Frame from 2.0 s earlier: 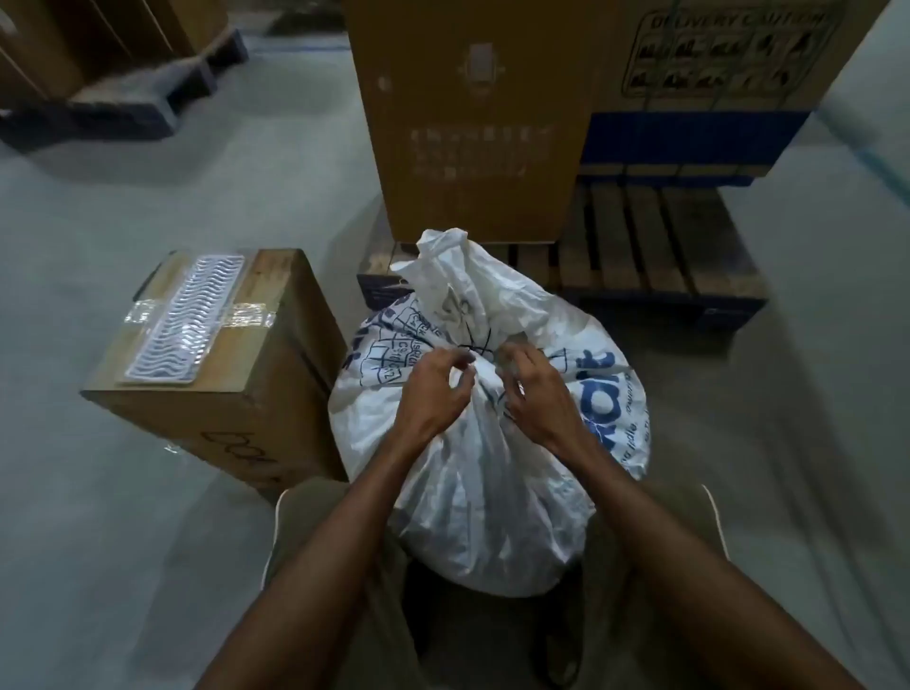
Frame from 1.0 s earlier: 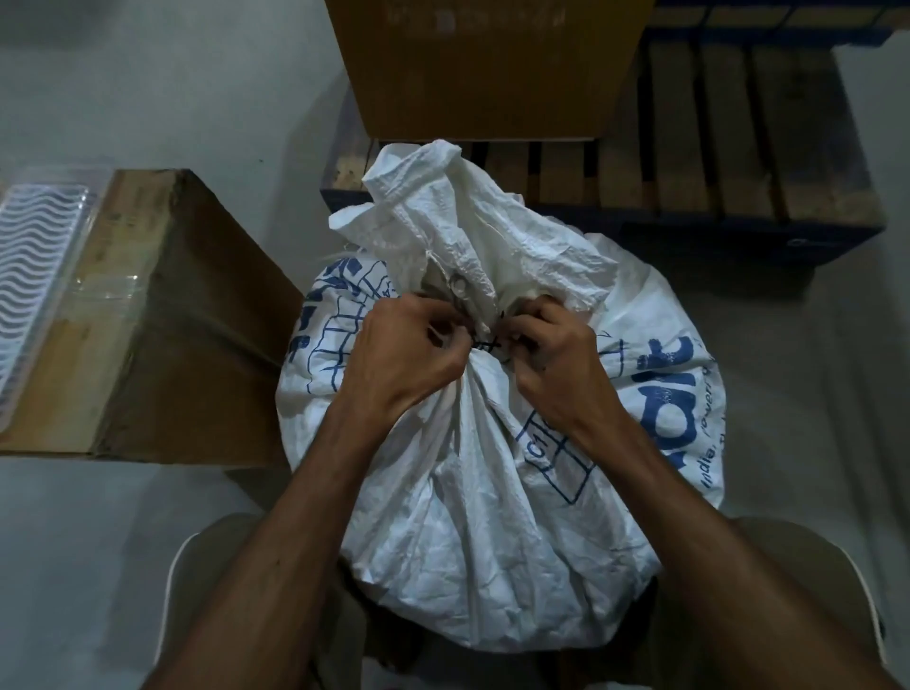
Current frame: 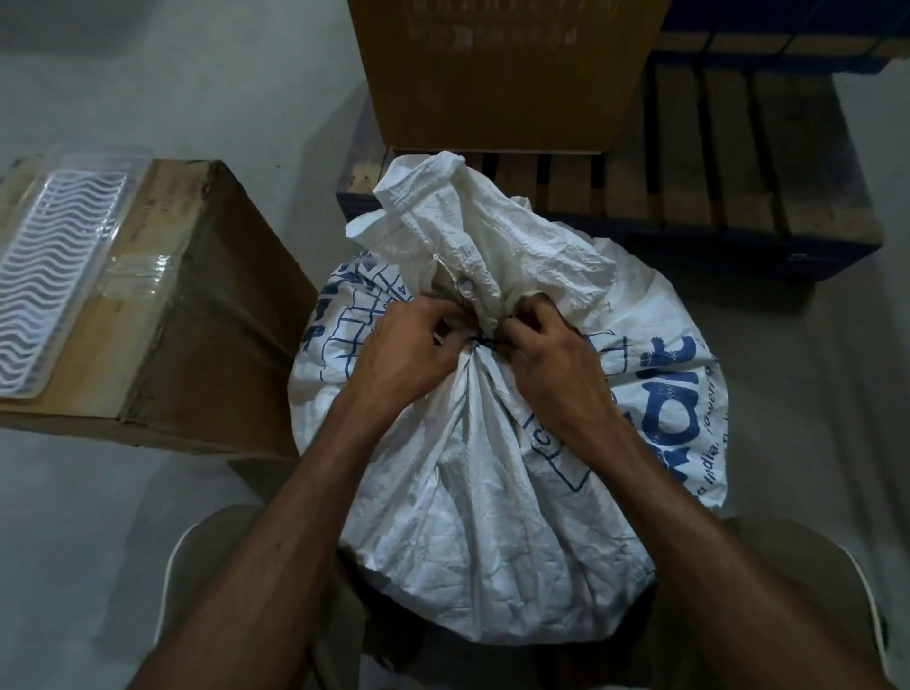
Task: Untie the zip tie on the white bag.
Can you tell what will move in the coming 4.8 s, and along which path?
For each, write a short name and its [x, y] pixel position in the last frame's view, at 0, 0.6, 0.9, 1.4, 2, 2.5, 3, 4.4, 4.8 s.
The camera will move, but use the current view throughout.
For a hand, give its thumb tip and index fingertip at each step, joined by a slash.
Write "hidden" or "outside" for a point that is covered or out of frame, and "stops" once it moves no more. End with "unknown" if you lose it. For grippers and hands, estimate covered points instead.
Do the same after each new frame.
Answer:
black zip tie: [483, 341] [489, 350] [491, 343] [499, 335] [503, 349] [502, 347] [497, 341] [490, 335] [511, 323]
left hand: [462, 327]/[478, 317] [479, 333]/[486, 331] [477, 339]/[496, 337] [489, 320]/[490, 332] [482, 349]/[488, 346] [485, 345]/[499, 337] [455, 327]/[486, 321] [460, 340]/[484, 316] [503, 339]/[498, 322]
right hand: [510, 344]/[505, 329] [501, 356]/[502, 341] [503, 354]/[508, 339] [508, 340]/[529, 325] [526, 370]/[514, 348] [519, 358]/[514, 334] [520, 340]/[536, 325] [520, 336]/[512, 327] [529, 329]/[524, 308]

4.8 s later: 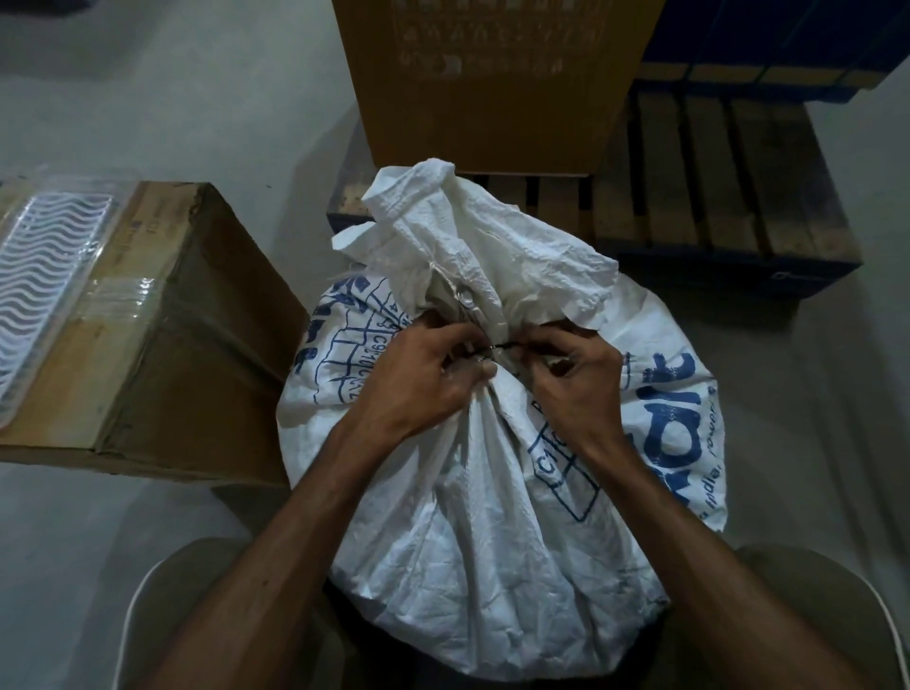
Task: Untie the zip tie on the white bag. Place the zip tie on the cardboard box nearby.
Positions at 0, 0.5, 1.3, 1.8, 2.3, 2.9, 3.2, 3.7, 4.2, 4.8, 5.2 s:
white woven sack with blue print: [495, 424] [494, 421] [513, 357] [513, 357] [513, 357] [513, 357] [513, 357] [513, 357] [513, 357] [513, 357] [496, 430]
black zip tie: [502, 346] [521, 346] [579, 591] outside [397, 668] outside [17, 259] [21, 252] [4, 313] stops
left hand: [494, 362]/[490, 344] [431, 344]/[443, 335] [548, 607]/[559, 532] outside outside outside outside outside [123, 366]/[107, 335] [466, 595]/[452, 548] [471, 453]/[460, 422]
right hand: [521, 351]/[516, 330] [528, 351]/[523, 325] [620, 612]/[632, 590] outside outside/[481, 616] outside/[41, 249] [3, 246]/[44, 240] [20, 243]/[57, 221] [188, 301]/[189, 296] [596, 557]/[591, 546] [571, 452]/[573, 426]

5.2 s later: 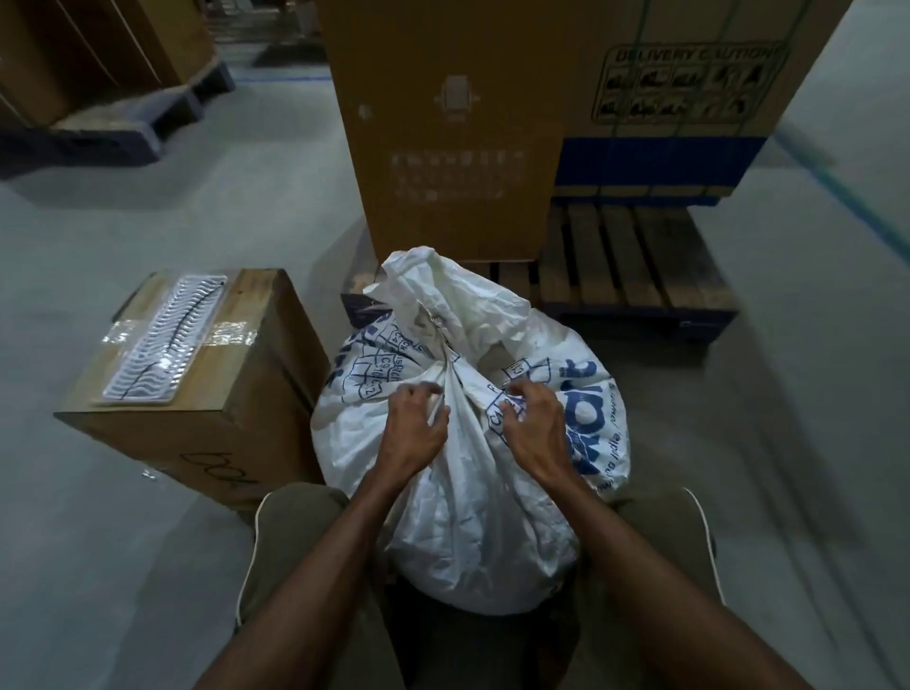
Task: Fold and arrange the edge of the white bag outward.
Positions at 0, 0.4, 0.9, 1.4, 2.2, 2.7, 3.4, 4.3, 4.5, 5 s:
white woven sack with blue print: [472, 434] [472, 435] [469, 435] [465, 454] [471, 444] [477, 445] [470, 482] [469, 463] [462, 458] [455, 463]
left hand: [447, 411]/[440, 395] [455, 375]/[434, 360] [415, 422]/[409, 437] [389, 476]/[388, 469] [484, 380]/[498, 367] [482, 373]/[483, 360] [433, 520]/[428, 463] [359, 394]/[359, 336] [328, 408]/[347, 334] [270, 424]/[259, 389]
right hand: [505, 404]/[507, 391] [475, 387]/[481, 369] [503, 445]/[501, 440] [506, 497]/[507, 479] [510, 427]/[512, 417] [539, 433]/[532, 398] [511, 452]/[512, 400] [442, 411]/[455, 391] [412, 363]/[402, 294] [356, 320]/[331, 281]

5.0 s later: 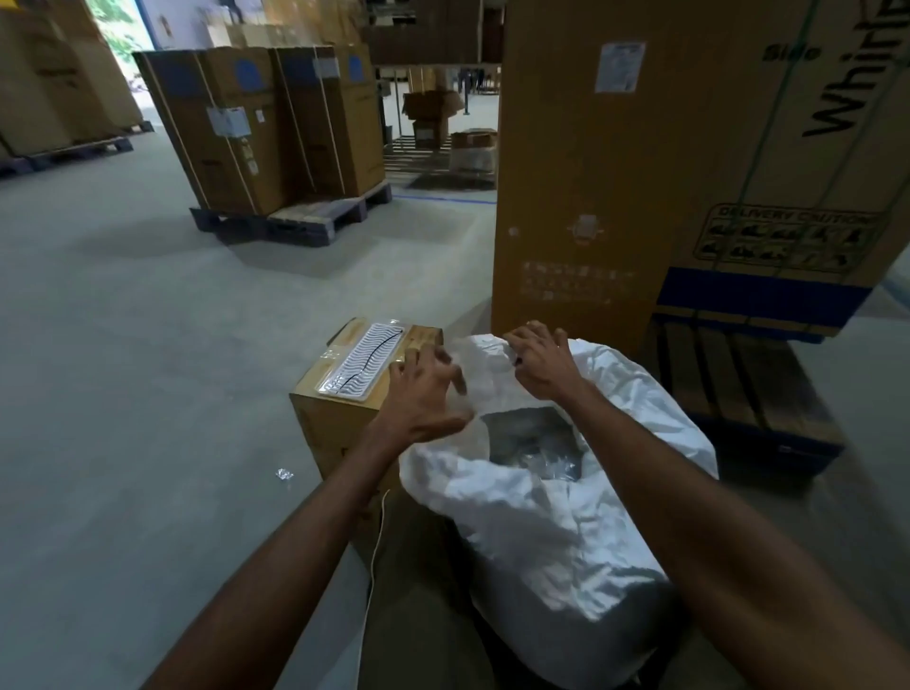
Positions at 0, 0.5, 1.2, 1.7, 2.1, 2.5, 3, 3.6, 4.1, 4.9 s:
white woven sack with blue print: [555, 505] [551, 505] [544, 494] [542, 490] [543, 488] [533, 497] [539, 511] [540, 504] [542, 502] [551, 445]
left hand: [470, 409]/[463, 387] [464, 360]/[464, 351] [502, 336]/[501, 335] [539, 347]/[539, 342] [494, 349]/[500, 340] [514, 368]/[541, 358] [505, 404]/[514, 384] [509, 374]/[520, 364] [574, 364]/[559, 308] [563, 323]/[560, 310]
right hand: [519, 361]/[505, 334] [525, 376]/[521, 352] [561, 358]/[560, 336] [578, 358]/[567, 339] [603, 387]/[594, 378] [565, 389]/[542, 338] [576, 412]/[573, 366] [599, 422]/[609, 407] [584, 359]/[579, 363] [631, 316]/[620, 328]

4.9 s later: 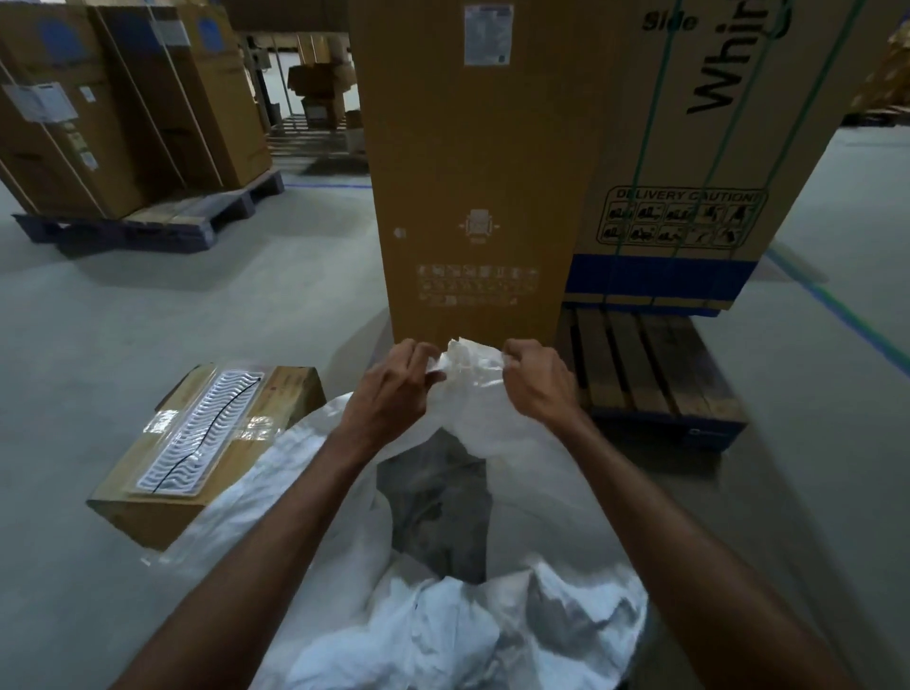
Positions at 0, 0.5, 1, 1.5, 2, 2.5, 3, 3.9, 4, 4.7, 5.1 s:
white woven sack with blue print: [434, 541] [431, 535] [440, 557] [436, 575] [434, 583] [424, 581] [427, 592] [422, 586] [422, 581] [453, 535] [456, 522]
left hand: [437, 373]/[433, 355] [423, 355]/[415, 385] [467, 385]/[465, 395] [487, 403]/[468, 390] [456, 403]/[445, 432] [442, 427]/[439, 421] [437, 422]/[449, 434] [461, 435]/[462, 401] [488, 441]/[500, 391] [512, 426]/[518, 419] [509, 402]/[498, 412]
right hand: [518, 355]/[508, 369] [486, 367]/[486, 379] [499, 357]/[497, 383] [491, 403]/[487, 416] [481, 400]/[489, 398] [491, 407]/[491, 419] [510, 417]/[516, 437] [510, 445]/[518, 421] [506, 453]/[518, 421] [525, 465]/[541, 442] [535, 404]/[543, 424]

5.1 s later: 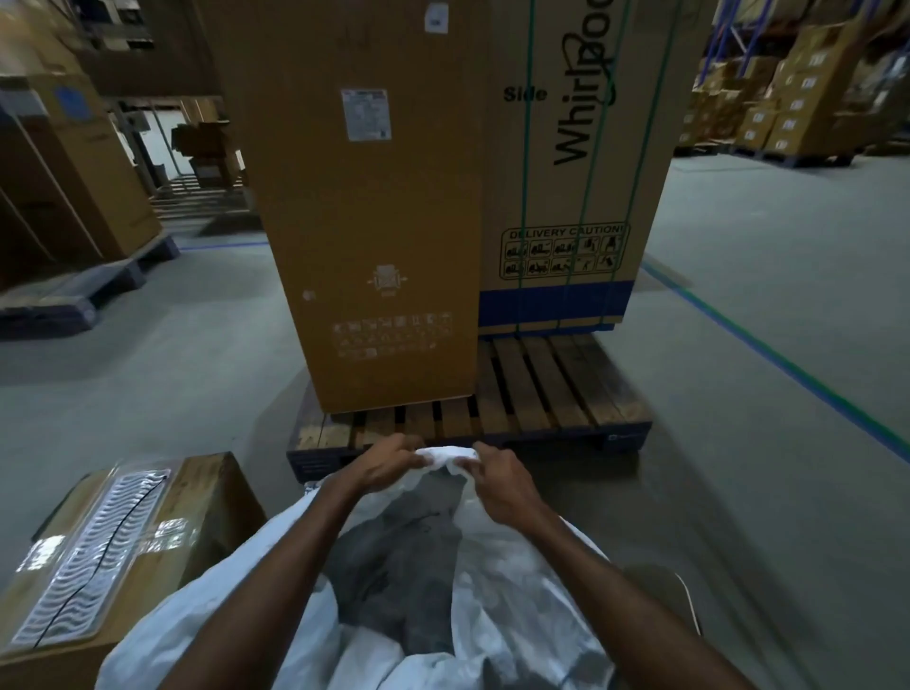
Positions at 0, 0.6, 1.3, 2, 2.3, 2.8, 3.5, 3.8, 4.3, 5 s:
white woven sack with blue print: [398, 590] [378, 644] [377, 657] [384, 644] [381, 641] [393, 638] [391, 600] [389, 602] [383, 616] [388, 614]
left hand: [434, 456]/[425, 467] [446, 461]/[438, 480] [456, 454]/[437, 478] [493, 453]/[489, 450] [487, 455]/[469, 468] [511, 462]/[509, 471] [512, 459]/[501, 471] [523, 455]/[514, 459] [517, 456]/[516, 455] [487, 567]/[493, 532]
right hand: [457, 454]/[469, 471] [455, 451]/[457, 479] [494, 469]/[502, 489] [497, 455]/[492, 484] [508, 468]/[519, 490] [534, 455]/[515, 489] [532, 459]/[518, 493] [541, 470]/[529, 499] [526, 487]/[526, 511] [508, 476]/[514, 511]

